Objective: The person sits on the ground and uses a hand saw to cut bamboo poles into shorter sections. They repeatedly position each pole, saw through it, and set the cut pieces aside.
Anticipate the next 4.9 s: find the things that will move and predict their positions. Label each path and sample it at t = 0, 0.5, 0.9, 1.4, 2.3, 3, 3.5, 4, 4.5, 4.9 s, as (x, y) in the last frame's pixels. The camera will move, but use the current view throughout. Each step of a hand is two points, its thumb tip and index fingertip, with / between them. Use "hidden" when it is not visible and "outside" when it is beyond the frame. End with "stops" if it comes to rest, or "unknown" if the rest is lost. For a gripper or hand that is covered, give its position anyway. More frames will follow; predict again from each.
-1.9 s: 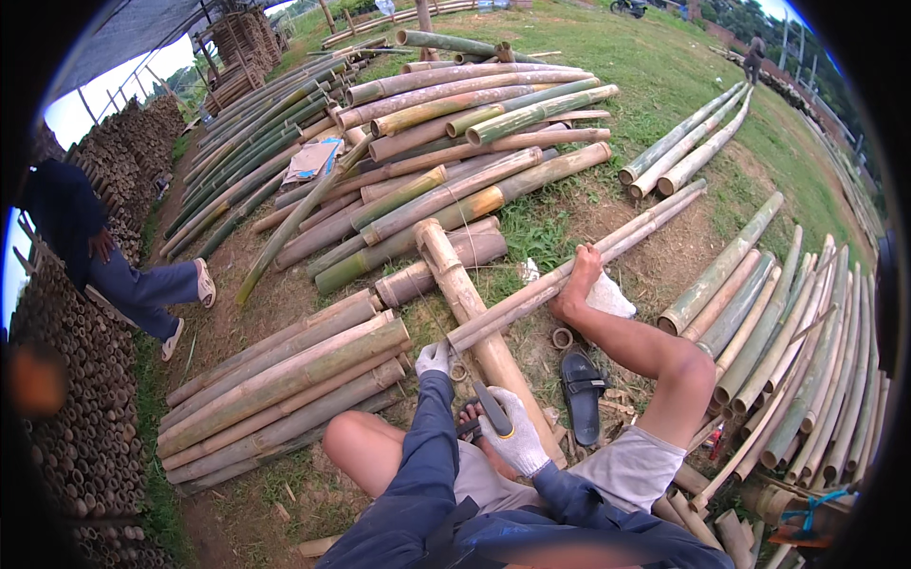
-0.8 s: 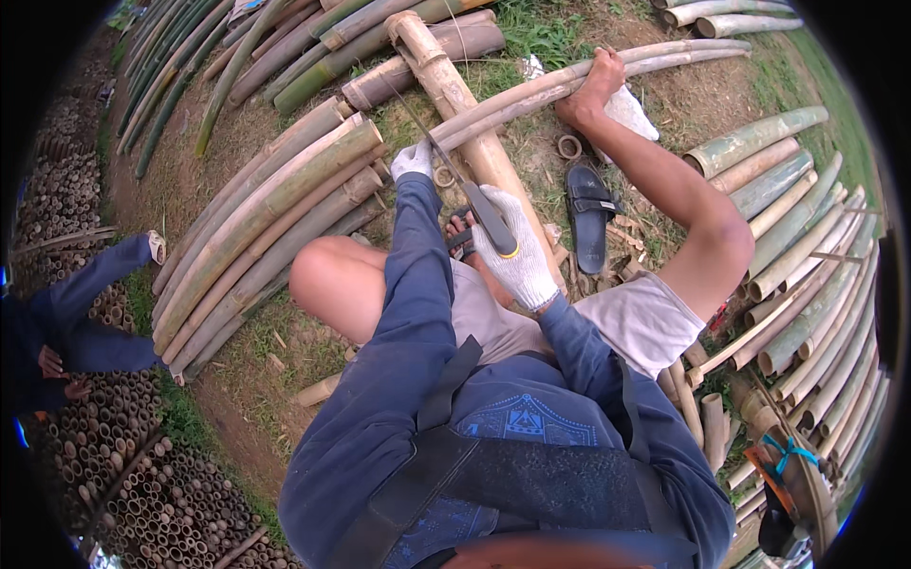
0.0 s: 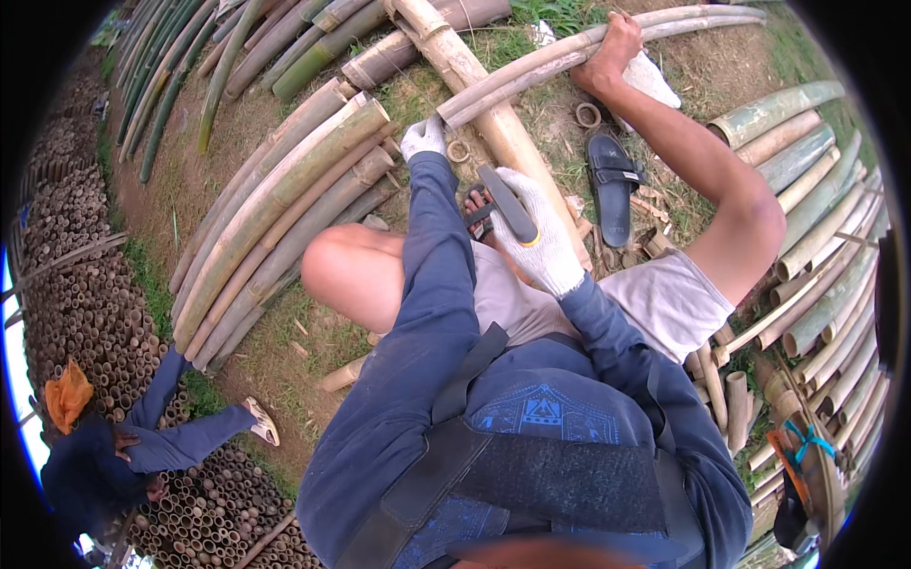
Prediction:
hand saw with orange and black handle: (474, 161) (455, 135) (512, 218) (541, 262) (476, 159) (508, 207) (479, 170) (480, 166) (494, 185) (541, 259)
slender pale bamboo pole: (576, 43) (566, 46) (561, 48) (548, 55) (539, 59) (535, 59) (522, 66) (519, 66) (523, 65) (506, 73)
right hand: (502, 222)/(509, 182) (483, 197)/(487, 160) (538, 278)/(547, 242) (564, 326)/(577, 290) (502, 231)/(511, 191) (537, 276)/(545, 240) (512, 247)/(521, 205) (506, 235)/(512, 196) (521, 253)/(528, 217) (562, 320)/(573, 287)

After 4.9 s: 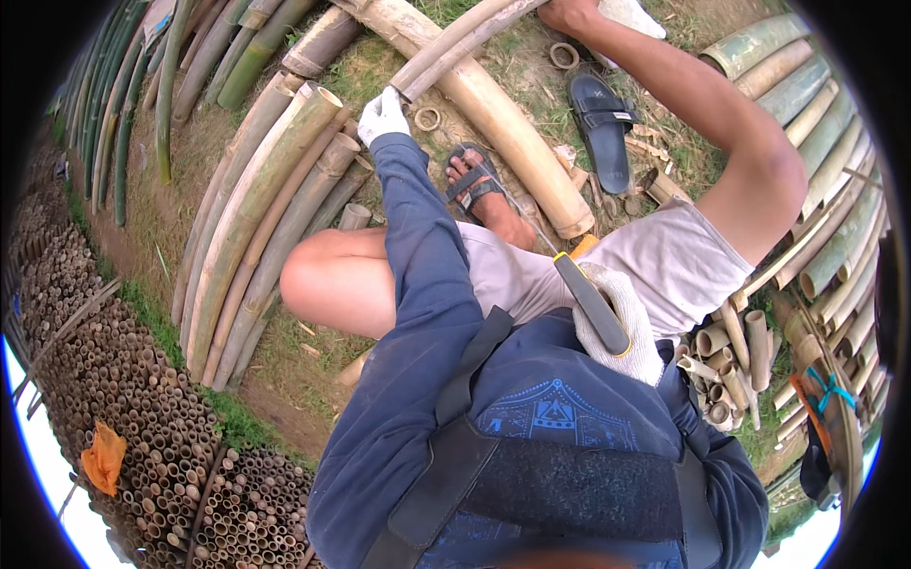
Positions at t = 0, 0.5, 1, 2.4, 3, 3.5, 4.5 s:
hand saw with orange and black handle: (538, 235) (538, 235) (490, 180) (521, 216) (521, 211) (542, 236) (509, 201)
slender pale bamboo pole: (463, 26) (457, 29) (454, 30) (449, 38) (444, 41) (443, 41) (452, 31)
right hand: (570, 299)/(578, 264) (569, 296)/(576, 256) (537, 257)/(539, 215) (561, 281)/(565, 242) (559, 275)/(563, 233) (575, 304)/(581, 264) (550, 270)/(553, 230)

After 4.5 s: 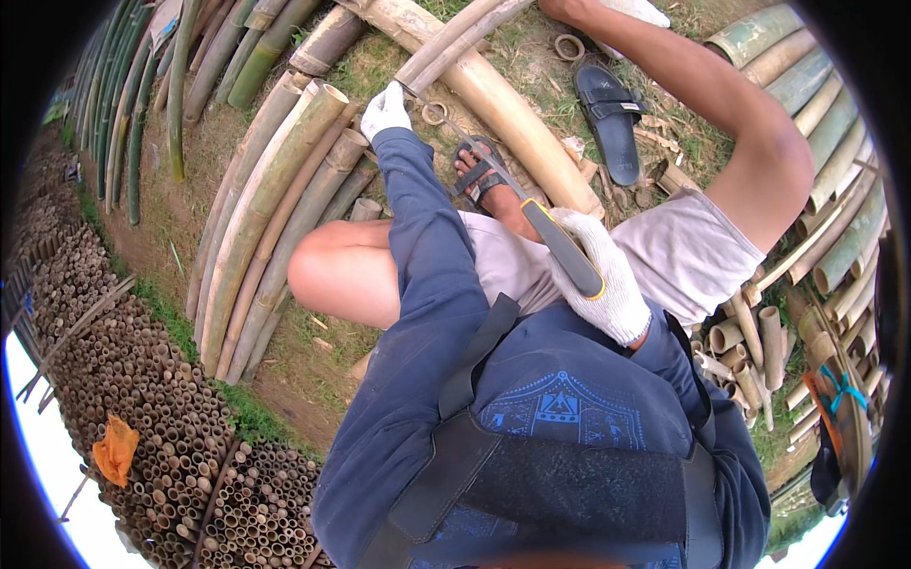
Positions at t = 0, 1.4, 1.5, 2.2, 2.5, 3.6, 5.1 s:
hand saw with orange and black handle: (512, 191) (478, 151) (473, 145) (526, 203) (488, 158) (509, 187) (525, 206)
slender pale bamboo pole: (455, 26) (478, 20) (472, 28) (485, 20) (483, 27) outside (459, 33)
right hand: (555, 260)/(557, 219) (524, 231)/(526, 188) (518, 222)/(519, 179) (568, 294)/(576, 245) (525, 235)/(527, 191) (561, 267)/(564, 229) (567, 280)/(572, 237)

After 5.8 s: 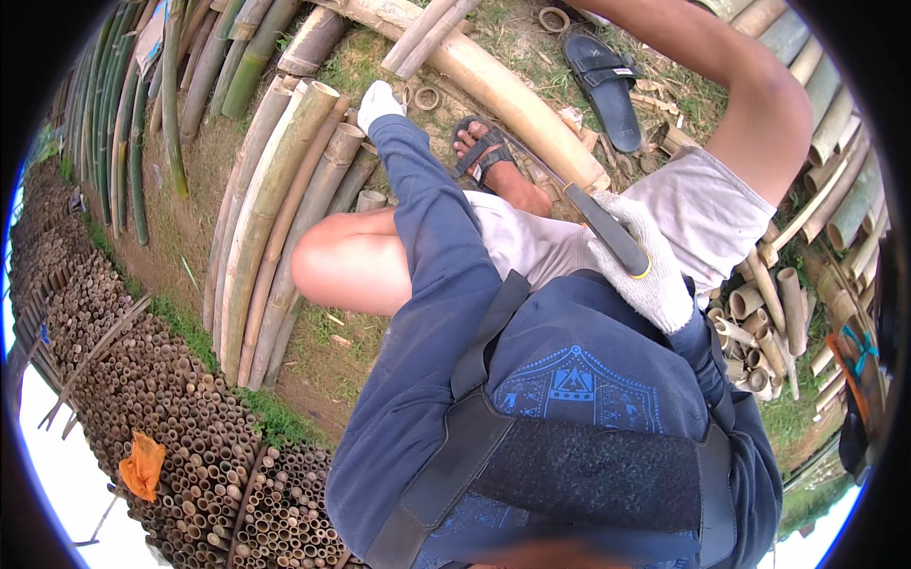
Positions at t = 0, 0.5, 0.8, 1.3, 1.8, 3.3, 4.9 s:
hand saw with orange and black handle: (549, 174) (564, 166) (610, 171) hidden (758, 108) (678, 16) (678, 16)
slender pale bamboo pole: (423, 26) (423, 26) (423, 26) outside outside (362, 161) (198, 193)
small bamboo ring offcut: (400, 95) (425, 83) hidden hidden hidden hidden (410, 98)
left hand: (378, 81)/(384, 79) (403, 71)/(409, 68) (392, 80)/(396, 77) (410, 50)/(397, 43) (466, 68)/(435, 51) (299, 299)/(299, 252) (263, 213)/(258, 218)
right hand: (595, 251)/(602, 205) (638, 244)/(646, 196) (717, 303)/(734, 233) unknown

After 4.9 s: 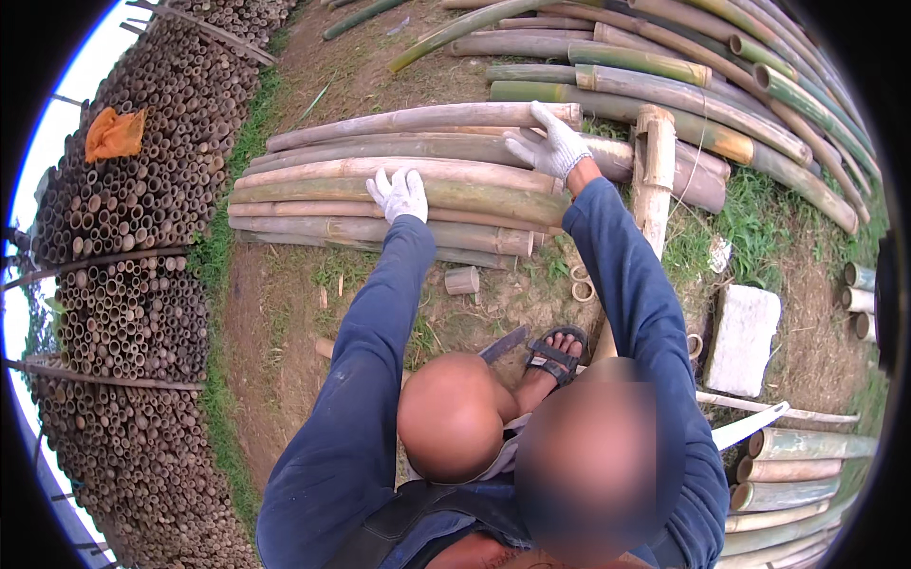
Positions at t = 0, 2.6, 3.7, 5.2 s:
thick pinkish bamboo pole: hidden (779, 559) outside outside
right hand: (535, 113)/(531, 116) (740, 542)/(736, 546) outside outside/(773, 559)

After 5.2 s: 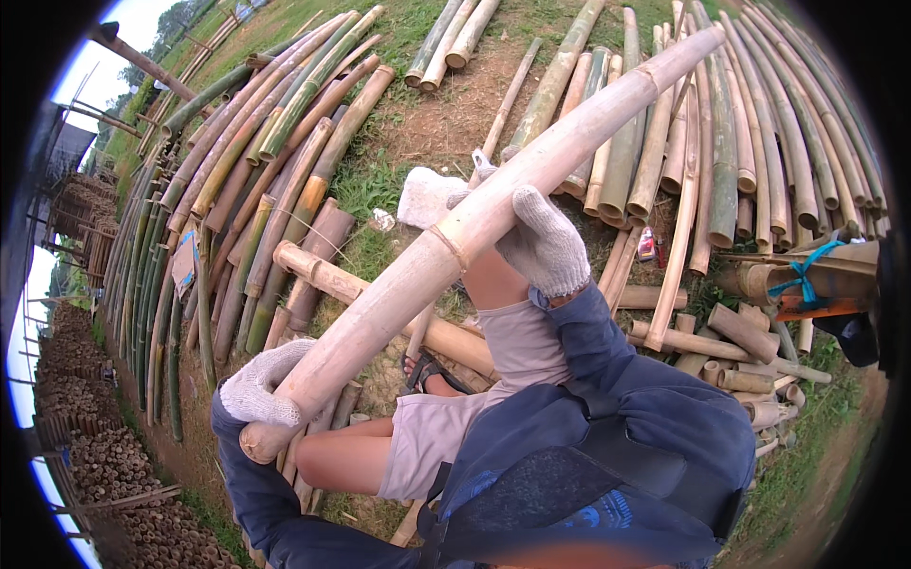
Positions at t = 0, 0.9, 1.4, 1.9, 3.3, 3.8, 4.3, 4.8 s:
thin split bamboo measuring stick: (477, 174) (463, 227) (435, 229) (416, 220) (417, 248) (421, 226) (450, 220) (422, 211)
thick pinkish bamboo pole: (491, 213) (419, 211) (409, 227) (409, 222) (404, 264) (353, 256) (307, 251) (276, 258)
left hand: (294, 416)/(332, 351) (376, 354)/(350, 344) (368, 368)/(370, 362) (352, 363)/(354, 356) (354, 377)/(352, 374) (287, 392)/(293, 366) (267, 354)/(244, 347) (172, 495)/(153, 472)
right hand: (524, 185)/(498, 154) (445, 231)/(457, 232) (417, 228)/(425, 228) (397, 224)/(403, 226) (402, 268)/(405, 266) (410, 210)/(415, 212) (430, 249)/(449, 236) (322, 229)/(303, 195)

